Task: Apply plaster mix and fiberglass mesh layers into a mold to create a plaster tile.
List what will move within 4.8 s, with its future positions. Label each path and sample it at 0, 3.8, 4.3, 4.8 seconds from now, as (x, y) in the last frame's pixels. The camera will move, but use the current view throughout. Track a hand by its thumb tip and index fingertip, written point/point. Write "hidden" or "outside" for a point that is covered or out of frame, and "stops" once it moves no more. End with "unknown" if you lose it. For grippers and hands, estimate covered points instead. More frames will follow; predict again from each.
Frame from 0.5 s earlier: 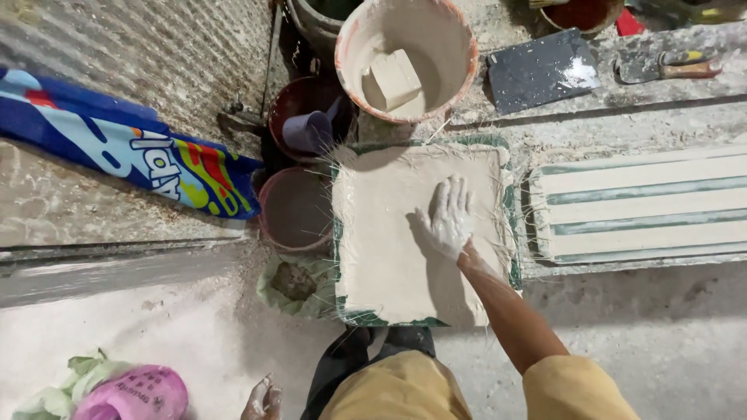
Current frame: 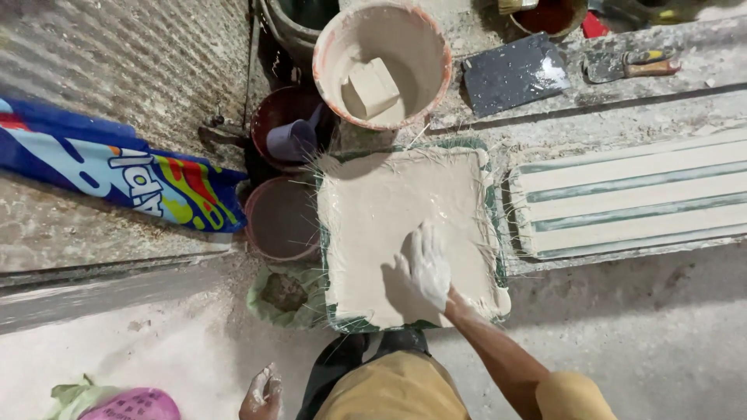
plaster-coated plastic scoop: (373, 87) (439, 19) (473, 18) (464, 23)
right hand: (401, 253)/(419, 228) (418, 41)/(451, 2) (481, 11)/(485, 18) (449, 120)/(457, 130)

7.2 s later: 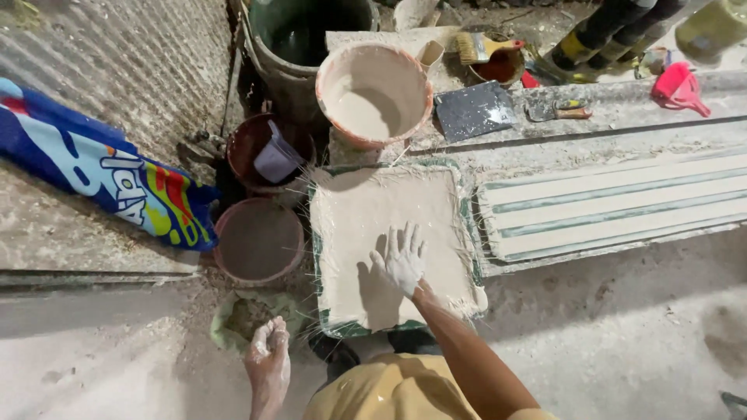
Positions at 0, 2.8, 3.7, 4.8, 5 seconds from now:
wooden-handled putty knife: (557, 112) (543, 113) (539, 138) (382, 275) (340, 300)
left hand: (281, 330)/(278, 319) (409, 355)/(388, 350) (479, 295)/(454, 292) (358, 357)/(348, 339) (378, 358)/(372, 345)
right hand: (372, 251)/(393, 225) (546, 109)/(545, 105) (555, 126)/(554, 117) (371, 308)/(371, 296) (335, 331)/(340, 319)

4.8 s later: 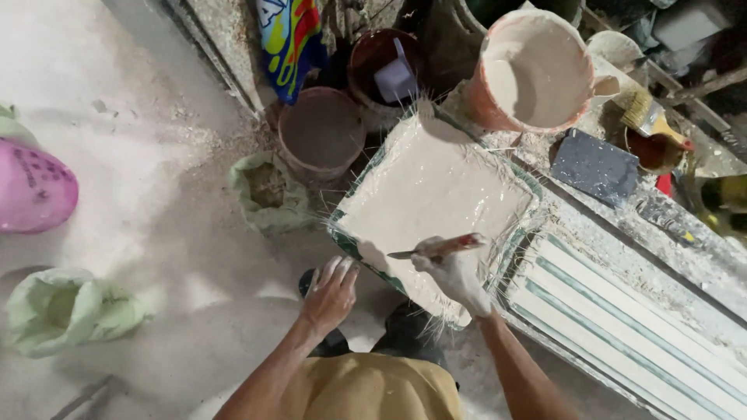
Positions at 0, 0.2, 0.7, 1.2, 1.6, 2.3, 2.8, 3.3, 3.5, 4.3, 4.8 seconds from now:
wooden-handled putty knife: (434, 249) (379, 237) (342, 218) (345, 192) (348, 189) (378, 192) (373, 189) (391, 167) (404, 160) (407, 132) (432, 113)
left hand: (354, 290)/(358, 271) (371, 304)/(375, 291) (386, 297)/(380, 273) (370, 274)/(364, 245) (358, 275)/(358, 244) (342, 260)/(355, 229) (347, 261)/(358, 238) (345, 254)/(367, 226) (347, 250)/(372, 220) (352, 209)/(385, 193) (382, 191)/(407, 175)
right hand: (411, 264)/(417, 256) (365, 256)/(374, 251) (334, 238)/(344, 236) (326, 210)/(338, 214) (330, 203)/(336, 204) (352, 194)/(354, 201) (352, 192)/(355, 188) (367, 175)/(368, 176) (383, 165)/(384, 167) (392, 139)/(396, 138) (409, 117)/(412, 122)

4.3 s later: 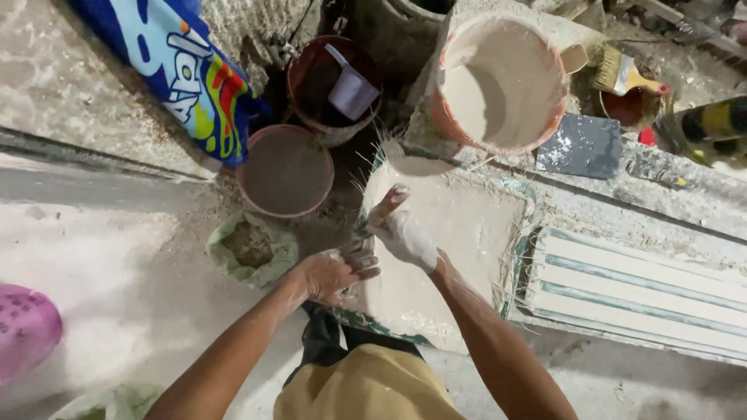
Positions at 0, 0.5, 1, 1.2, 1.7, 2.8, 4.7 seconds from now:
wooden-handled putty knife: (382, 210) (400, 174) (422, 148) (432, 139) (462, 171) (456, 160) (528, 175)
left hand: (349, 297)/(377, 267) (373, 263)/(392, 235) (376, 245)/(401, 216) (382, 231)/(406, 202) (393, 217)/(410, 188) (417, 193)/(410, 156) (435, 221)/(436, 187)
right hand: (369, 223)/(372, 219) (378, 188)/(382, 190) (394, 165)/(399, 164) (406, 143)/(408, 150) (432, 156)/(434, 163) (437, 149)/(449, 156) (528, 173)/(522, 169)

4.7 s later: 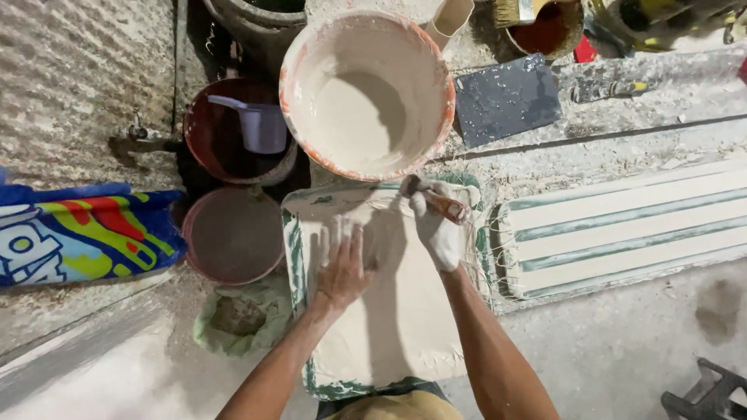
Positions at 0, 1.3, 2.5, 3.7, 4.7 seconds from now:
wooden-handled putty knife: (434, 199) (506, 224) (492, 213) (429, 195) (305, 282)
left hand: (371, 268)/(359, 230) (434, 203)/(431, 181) (400, 203)/(400, 172) (309, 220)/(300, 199) (243, 262)/(256, 248)
right hand: (433, 197)/(426, 194) (485, 206)/(495, 198) (479, 195)/(482, 177) (419, 195)/(415, 179) (294, 275)/(284, 272)

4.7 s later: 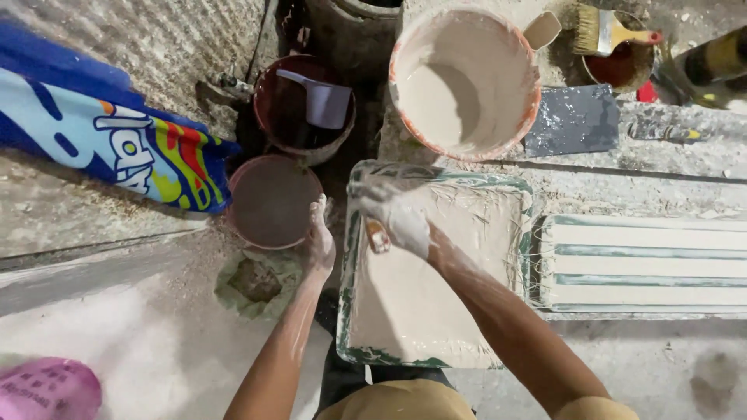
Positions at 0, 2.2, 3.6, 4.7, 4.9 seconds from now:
wooden-handled putty knife: (373, 226) (360, 245) (470, 383) (628, 416) outside
left hand: (317, 199)/(324, 193) (265, 340)/(283, 319) (366, 387)/(365, 359) (459, 352)/(499, 346) (472, 357)/(497, 353)
right hand: (365, 218)/(357, 213) (343, 244)/(362, 239) (436, 375)/(441, 368) (604, 403)/(607, 392) (598, 410)/(603, 401)

